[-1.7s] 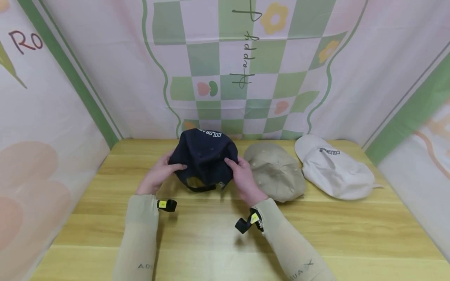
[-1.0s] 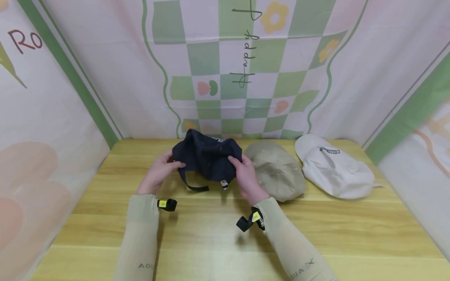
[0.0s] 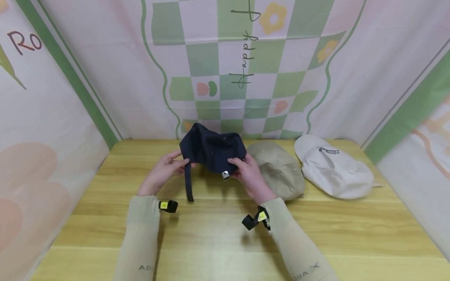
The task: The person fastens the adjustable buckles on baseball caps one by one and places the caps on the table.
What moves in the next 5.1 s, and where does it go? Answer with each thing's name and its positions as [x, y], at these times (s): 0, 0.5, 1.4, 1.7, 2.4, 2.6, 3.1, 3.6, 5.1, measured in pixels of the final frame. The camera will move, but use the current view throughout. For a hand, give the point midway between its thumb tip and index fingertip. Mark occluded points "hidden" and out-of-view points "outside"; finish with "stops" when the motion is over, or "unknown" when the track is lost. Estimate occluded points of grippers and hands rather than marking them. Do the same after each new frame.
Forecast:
navy Colorado baseball cap: [212, 148] [212, 145] [214, 139] stops
left hand: [199, 154] [201, 156] [202, 155] [203, 160] [204, 154] [204, 154] [204, 154] [205, 154] [211, 161]

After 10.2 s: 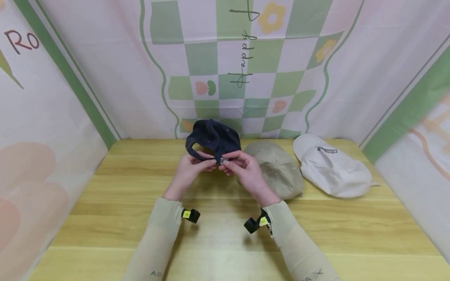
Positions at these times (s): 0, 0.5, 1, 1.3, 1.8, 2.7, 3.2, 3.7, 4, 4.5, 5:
left hand: [224, 159] [223, 158] [225, 158] [227, 159] [226, 156] [219, 148] [219, 148] [220, 148] stops
right hand: [233, 159] [234, 157] [236, 161] [236, 161] [238, 160] [244, 155] [244, 155] [245, 156] [245, 156] [238, 159] [239, 159]

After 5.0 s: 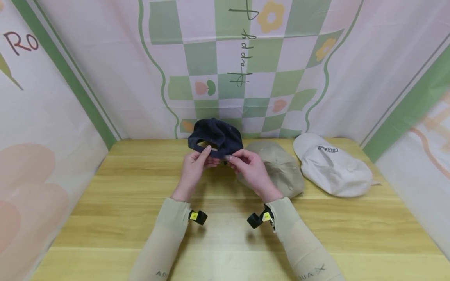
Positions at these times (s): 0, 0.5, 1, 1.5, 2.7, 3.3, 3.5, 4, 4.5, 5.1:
right hand: [239, 159] [245, 155] [246, 156] [245, 157] [243, 156] [245, 156] [245, 156] [236, 162] [228, 166] [237, 154]

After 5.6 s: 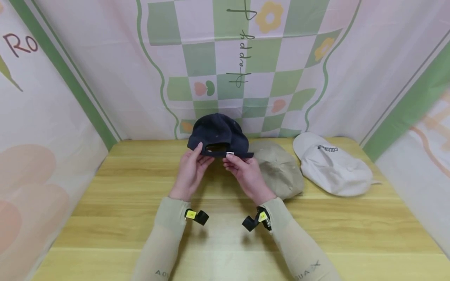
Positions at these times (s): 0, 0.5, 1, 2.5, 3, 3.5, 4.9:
navy Colorado baseball cap: [218, 133] [218, 134] [218, 136] [214, 141] [213, 150] stops
left hand: [214, 144] [214, 146] [212, 145] [196, 135] [190, 138] [195, 139] [202, 142]
right hand: [237, 155] [237, 156] [239, 154] [242, 158] [246, 149] [248, 145] [251, 138]

